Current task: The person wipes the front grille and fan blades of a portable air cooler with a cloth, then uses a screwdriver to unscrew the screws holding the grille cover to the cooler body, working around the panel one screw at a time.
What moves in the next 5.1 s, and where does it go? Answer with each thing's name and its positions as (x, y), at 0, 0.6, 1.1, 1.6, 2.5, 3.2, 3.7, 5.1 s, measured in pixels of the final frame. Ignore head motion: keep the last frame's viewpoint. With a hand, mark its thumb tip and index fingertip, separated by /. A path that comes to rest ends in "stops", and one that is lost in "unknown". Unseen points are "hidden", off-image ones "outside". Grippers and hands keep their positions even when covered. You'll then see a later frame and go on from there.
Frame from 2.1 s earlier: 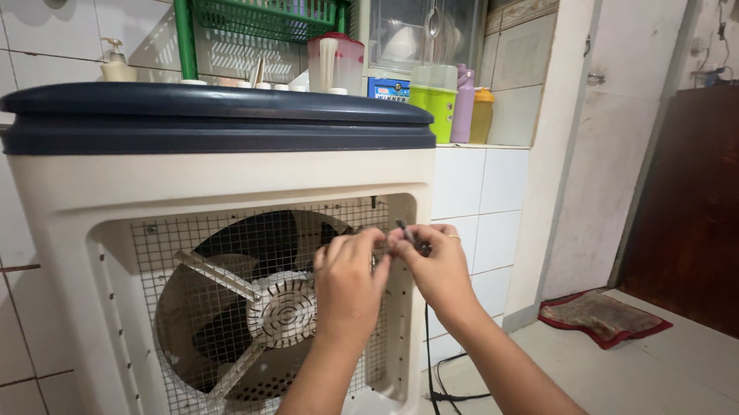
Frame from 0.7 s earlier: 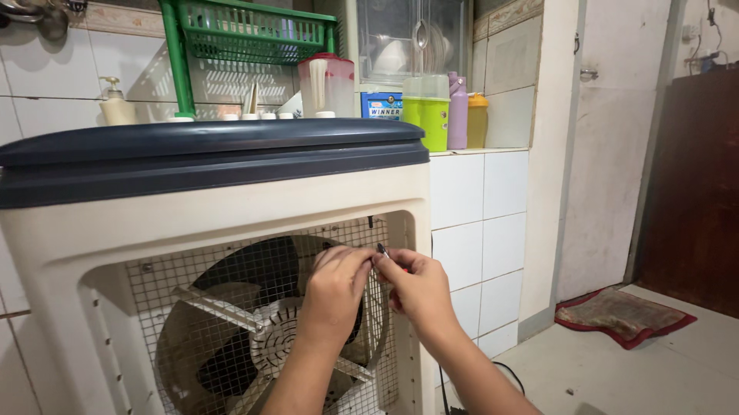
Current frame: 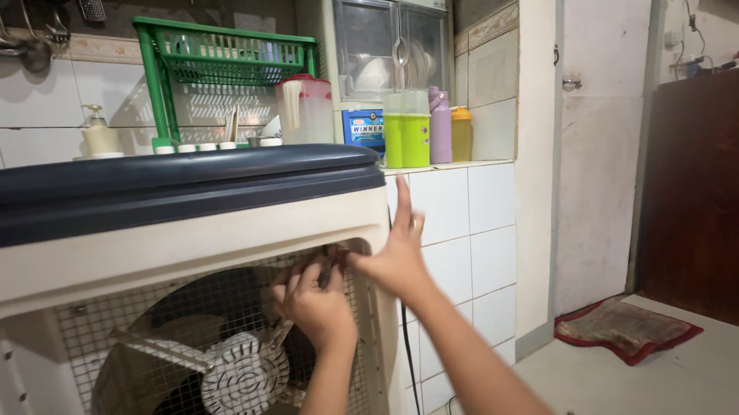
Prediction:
red-handled screwdriver: (377, 256) (396, 233) (397, 231) (399, 231) (398, 231) (400, 231) (409, 256) (390, 261)
left hand: (342, 263)/(330, 257) (330, 265)/(326, 258) (329, 262)/(330, 255) (330, 262)/(331, 254) (325, 266)/(325, 254) (330, 262)/(326, 256) (330, 262)/(319, 256) (338, 259)/(321, 245)
right hand: (348, 252)/(400, 179) (360, 264)/(379, 232) (360, 264)/(379, 232) (361, 265)/(377, 231) (360, 266)/(378, 230) (362, 266)/(379, 231) (365, 276)/(396, 228) (380, 275)/(393, 256)

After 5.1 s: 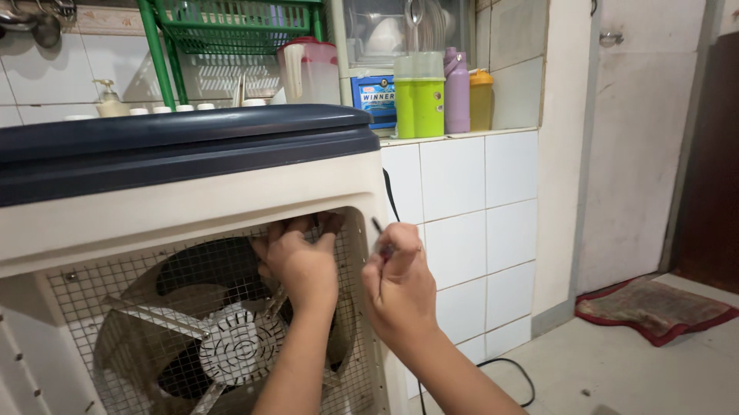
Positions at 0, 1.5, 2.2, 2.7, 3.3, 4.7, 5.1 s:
red-handled screwdriver: (383, 239) (335, 227) (323, 219) (333, 230) (325, 216) (340, 213) (334, 225)
left hand: (334, 236)/(316, 221) (333, 236)/(322, 218) (328, 228)/(321, 216) (329, 237)/(321, 218) (327, 226)/(321, 217) (332, 228)/(312, 221) (334, 240)/(359, 244)
right hand: (373, 254)/(387, 233) (364, 251)/(343, 207) (359, 253)/(328, 213) (356, 246)/(334, 210) (354, 246)/(329, 210) (331, 225)/(351, 208) (328, 220)/(357, 219)

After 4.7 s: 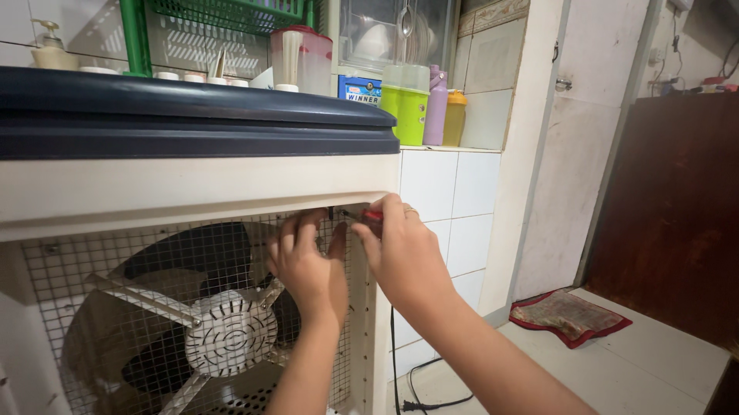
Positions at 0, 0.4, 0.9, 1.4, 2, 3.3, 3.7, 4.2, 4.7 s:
left hand: (344, 227)/(324, 218) (350, 240)/(370, 245) (354, 216)/(365, 217) (361, 221)/(355, 219) (338, 232)/(349, 229) (365, 239)/(355, 208) (365, 235)/(359, 215) (367, 246)/(344, 213) (347, 250)/(310, 228)
right hand: (359, 226)/(378, 212) (357, 221)/(383, 223) (363, 203)/(386, 223) (363, 201)/(386, 219) (376, 235)/(388, 222) (380, 194)/(373, 241) (374, 212)/(396, 221) (375, 238)/(382, 222) (370, 218)/(391, 226)

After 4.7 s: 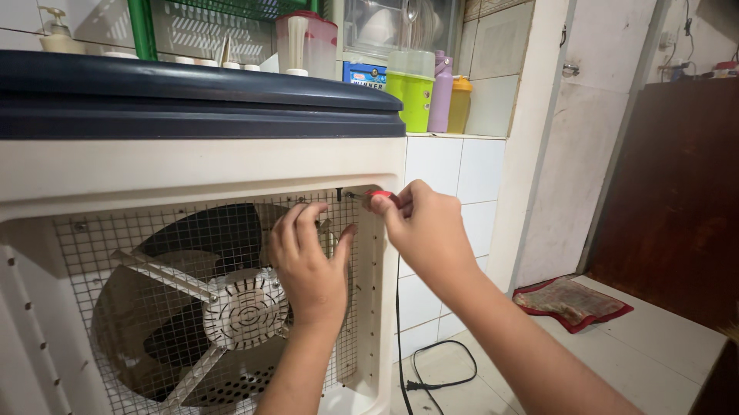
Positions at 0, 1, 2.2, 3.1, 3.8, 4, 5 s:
red-handled screwdriver: (379, 197) (362, 194) (373, 203) (371, 202) (372, 204) (380, 201) (357, 200)
left hand: (355, 231)/(320, 208) (365, 218)/(349, 194) (352, 226)/(332, 200) (371, 213)/(363, 187) (366, 229)/(335, 200) (349, 234)/(319, 205) (362, 223)/(344, 193)
right hand: (377, 199)/(397, 207) (369, 174)/(368, 222) (378, 205)/(393, 201) (376, 186)/(384, 231) (381, 226)/(388, 204) (377, 209)/(392, 209) (357, 183)/(368, 235)

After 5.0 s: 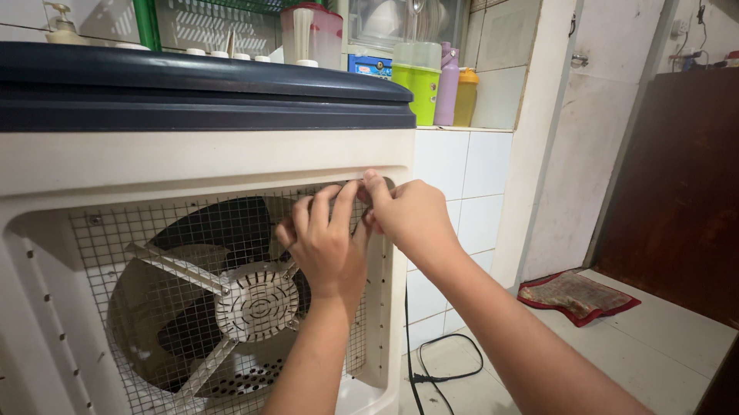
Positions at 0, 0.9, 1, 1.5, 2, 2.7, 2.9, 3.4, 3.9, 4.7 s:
red-handled screwdriver: (367, 191) (382, 193) (382, 192) (375, 191) (388, 198) (382, 199) (381, 201) (379, 200) (377, 192) (373, 198)
left hand: (371, 215)/(354, 185) (353, 226)/(313, 182) (350, 228)/(317, 182) (351, 230)/(343, 189) (355, 229)/(351, 195) stops
right hand: (367, 174)/(377, 226) (386, 208)/(397, 193) (382, 205)/(399, 198) (378, 180)/(401, 197) (383, 208)/(399, 203) (392, 211)/(389, 188) (391, 212)/(388, 191) (391, 214)/(386, 189) (403, 216)/(379, 195) (392, 218)/(378, 198)

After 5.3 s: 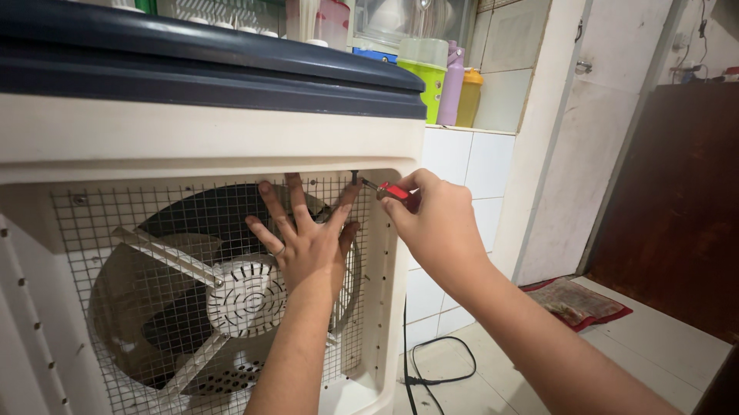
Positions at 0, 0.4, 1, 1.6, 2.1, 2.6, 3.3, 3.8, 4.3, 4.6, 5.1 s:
red-handled screwdriver: (391, 191) (378, 187) (391, 196) (387, 193) (380, 187) (380, 184) (375, 189) (382, 189) (383, 189) (386, 191) (378, 191)
right hand: (388, 202)/(402, 194) (383, 184)/(405, 199) (382, 193)/(406, 206) (404, 205)/(387, 183) (399, 202)/(380, 187) (403, 212)/(379, 189) (385, 199)/(376, 181) (369, 189)/(389, 189) (372, 178)/(403, 210) (374, 208)/(410, 193) (400, 208)/(387, 184)

